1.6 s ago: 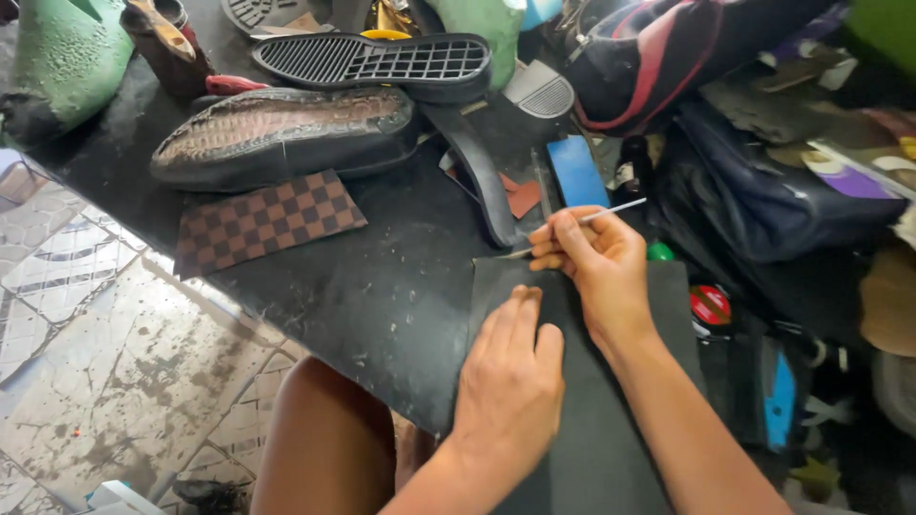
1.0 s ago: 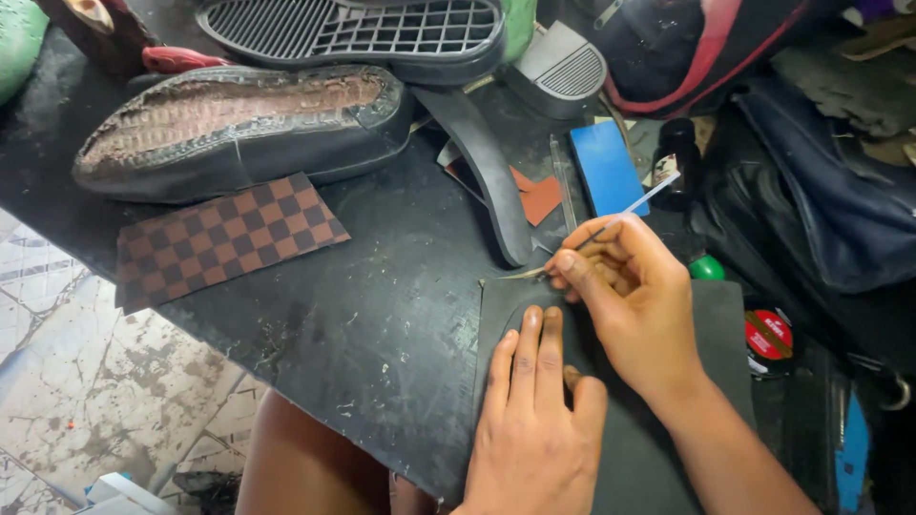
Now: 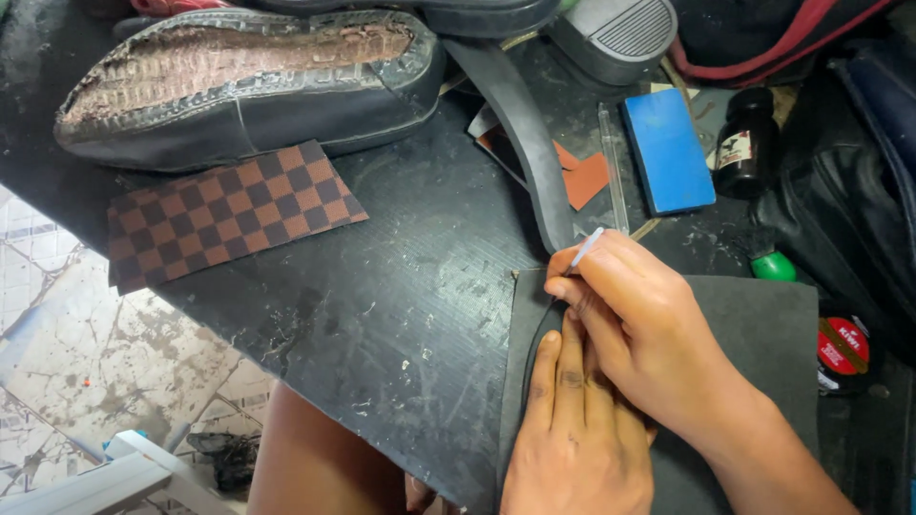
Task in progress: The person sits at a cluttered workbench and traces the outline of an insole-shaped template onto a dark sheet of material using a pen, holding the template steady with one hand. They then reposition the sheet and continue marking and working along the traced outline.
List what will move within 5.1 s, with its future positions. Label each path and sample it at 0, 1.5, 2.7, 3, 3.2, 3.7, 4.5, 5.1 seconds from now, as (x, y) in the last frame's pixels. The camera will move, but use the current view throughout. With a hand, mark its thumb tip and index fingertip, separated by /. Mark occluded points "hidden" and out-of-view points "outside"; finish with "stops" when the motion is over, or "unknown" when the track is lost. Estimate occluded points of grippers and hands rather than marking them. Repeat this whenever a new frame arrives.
thin pen refill: (575, 263) (536, 327) (529, 345) (523, 363) (544, 321) (609, 318) (612, 334) (608, 330)
black insole template: (575, 429) (573, 438) (576, 443) (576, 444) (573, 446) stops
left hand: (651, 418)/(608, 352) (634, 449)/(617, 387) (637, 459)/(622, 391) (639, 463)/(632, 401) (634, 439)/(617, 374) (629, 424)/(607, 364) (631, 432)/(611, 378) (625, 441)/(609, 392)
right hand: (562, 291)/(564, 278) (540, 337)/(534, 325) (539, 361)/(535, 356) (530, 377)/(522, 373) (552, 322)/(539, 318) (573, 285)/(559, 272) (559, 277)/(563, 284) (551, 263)/(569, 278)

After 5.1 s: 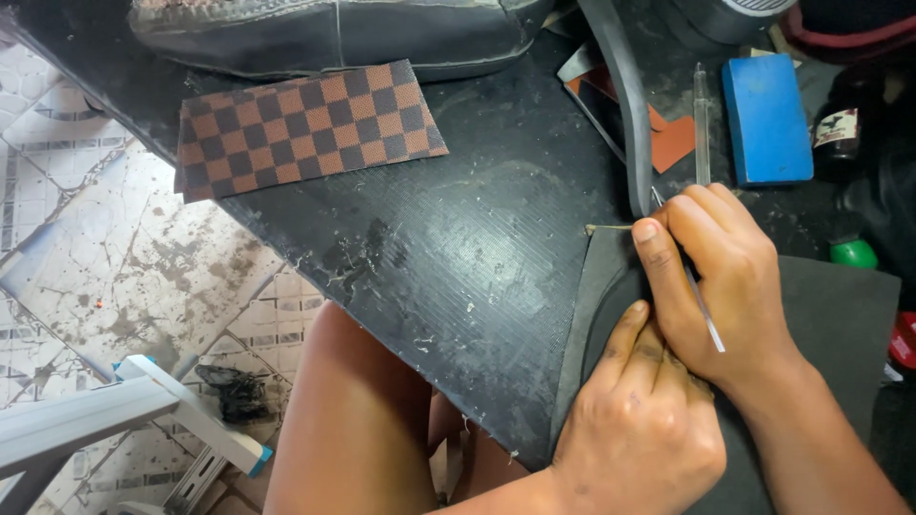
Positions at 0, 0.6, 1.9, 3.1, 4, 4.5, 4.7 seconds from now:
thin pen refill: (697, 296) (737, 318) (682, 203) (694, 204) (706, 189) (749, 190) (761, 190)
black insole template: (634, 409) (635, 409) (636, 389) (637, 391) (633, 402) (631, 409) (635, 409)
left hand: (699, 410)/(685, 360) (697, 402)/(686, 344) (701, 388)/(676, 330) (698, 382)/(686, 314) (696, 383)/(690, 311) (691, 376)/(695, 303) (694, 380)/(699, 303)
right hand: (643, 221)/(656, 240) (667, 223)/(659, 230) (635, 237)/(648, 232) (661, 226)/(669, 222) (678, 222)/(688, 225) (715, 223)/(720, 227) (713, 225)/(717, 226)

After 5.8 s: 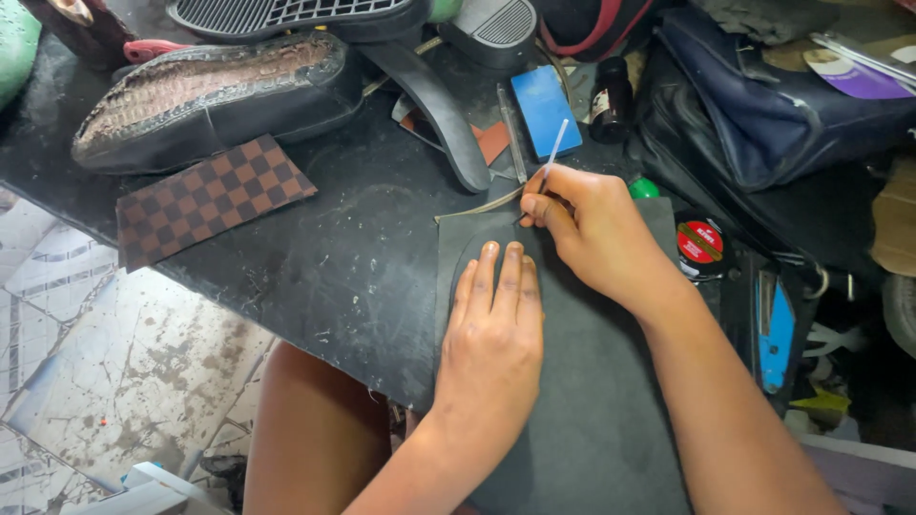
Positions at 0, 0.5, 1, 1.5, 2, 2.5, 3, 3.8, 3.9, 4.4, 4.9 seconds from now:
thin pen refill: (545, 170) (545, 170) (548, 168) (567, 179) (561, 183) (578, 189) (600, 254) (605, 261) (598, 242) (594, 322) (580, 331)
left hand: (521, 320)/(521, 256) (528, 317)/(522, 260) (533, 316)/(528, 260) (536, 320)/(532, 267) (534, 319)/(537, 266) (531, 322)/(537, 269) (534, 316)/(537, 274) stops
right hand: (526, 200)/(528, 202) (534, 196)/(537, 202) (533, 213)/(537, 209) (546, 228)/(550, 223) (544, 229)/(543, 224) (556, 236)/(547, 234) (560, 286)/(564, 274) (573, 288)/(564, 283) (567, 267)/(563, 262) (559, 340)/(564, 335) (549, 366)/(554, 355)

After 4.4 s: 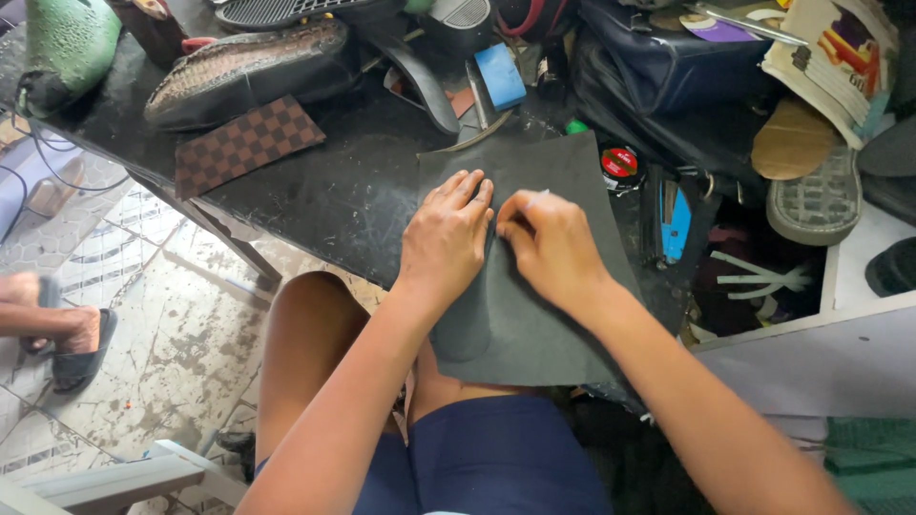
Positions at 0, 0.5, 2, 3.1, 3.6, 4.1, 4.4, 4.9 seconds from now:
thin pen refill: (527, 209) (516, 214) (525, 232) (524, 319) (602, 261) (500, 111) (501, 115) (501, 97)
dark sheet of material: (518, 265) (518, 265) (518, 265) (518, 265) (518, 265) (518, 265) (530, 262) (518, 243)
black insole template: (459, 266) (461, 269) (459, 269) (460, 270) (458, 270) (458, 264) (460, 263) (464, 240)
right hand: (504, 226)/(507, 221) (496, 243)/(499, 234) (496, 251)/(496, 242) (498, 325)/(497, 322) (593, 251)/(579, 241) (491, 143)/(490, 139) (495, 144)/(493, 144) (490, 129)/(488, 129)

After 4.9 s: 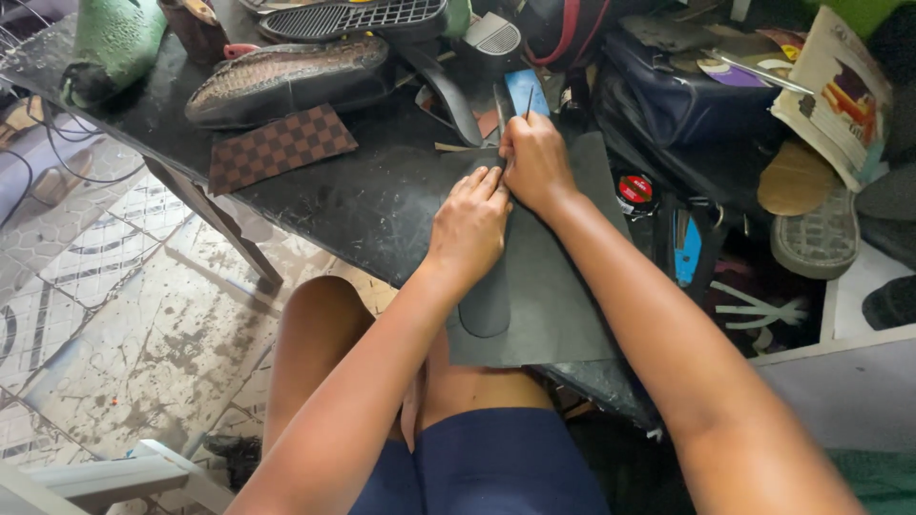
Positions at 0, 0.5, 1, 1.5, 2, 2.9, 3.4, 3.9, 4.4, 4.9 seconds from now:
thin pen refill: (525, 119) (520, 137) (485, 75) (495, 58) (572, 155) (535, 127) (531, 118) (540, 91) (588, 176) (578, 137)
dark sheet of material: (535, 255) (535, 252) (536, 253) (536, 247) (536, 247) (532, 249) (533, 246) (532, 230) stops
black insole template: (482, 249) (481, 250) (482, 251) (479, 251) (480, 245) (477, 245) (478, 240) (477, 224) stops
curved black insole: (449, 97) (444, 89) (449, 63) (443, 59) (425, 82) stops
blue rectangular block: (525, 94) (519, 94) (529, 74) (526, 78) stops
clear pen barrel: (499, 109) (495, 108) (490, 101) (486, 95) stops
orange leather scrap: (487, 122) (482, 120) (475, 110) (468, 100) (472, 107) stops
left hand: (508, 207)/(505, 182) (505, 205)/(500, 177) (506, 204)/(502, 176) (504, 204)/(500, 175) (505, 204)/(500, 174) (504, 203)/(499, 173) (503, 199)/(501, 169) (504, 187)/(500, 158) stops
right hand: (512, 147)/(510, 147) (504, 153)/(503, 150) (464, 106)/(464, 105) (501, 102)/(489, 89) (528, 145)/(524, 145) (512, 159)/(512, 141) (505, 143)/(510, 140) (513, 124)/(515, 108) (560, 154)/(543, 155) (545, 146)/(535, 154)

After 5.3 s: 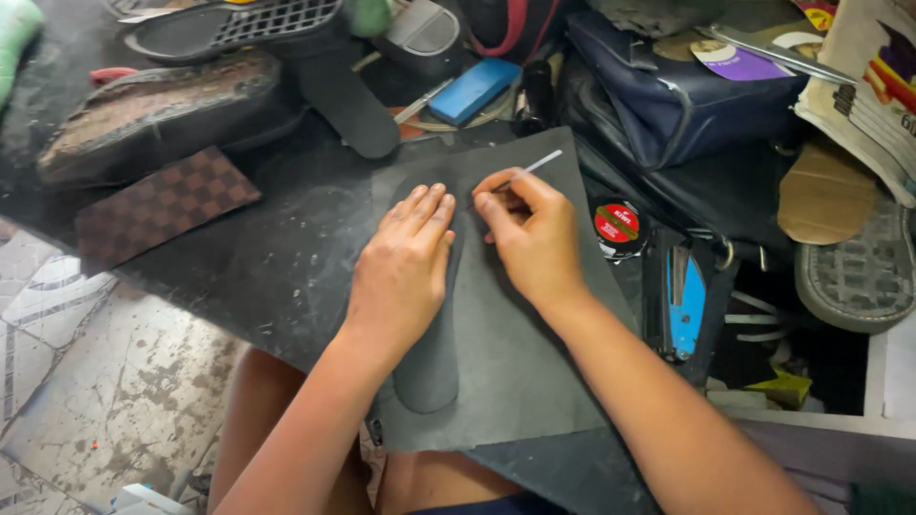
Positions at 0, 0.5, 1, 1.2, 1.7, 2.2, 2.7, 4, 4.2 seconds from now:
thin pen refill: (521, 175) (501, 172) (496, 173) (493, 193) (485, 248) (485, 247) (490, 325) (483, 383) (483, 383)
left hand: (447, 237)/(449, 197) (451, 235)/(452, 197) (452, 235)/(453, 195) (453, 235)/(451, 195) (449, 233)/(448, 194) (447, 233)/(442, 184) (443, 233)/(439, 183) (448, 242)/(441, 216) (432, 270)/(432, 252)
right hand: (480, 196)/(477, 197) (476, 187)/(475, 182) (475, 194)/(477, 193) (475, 212)/(475, 211) (466, 258)/(465, 256) (459, 276)/(455, 266) (458, 339)/(455, 332) (460, 393)/(460, 393) (459, 397)/(458, 394)

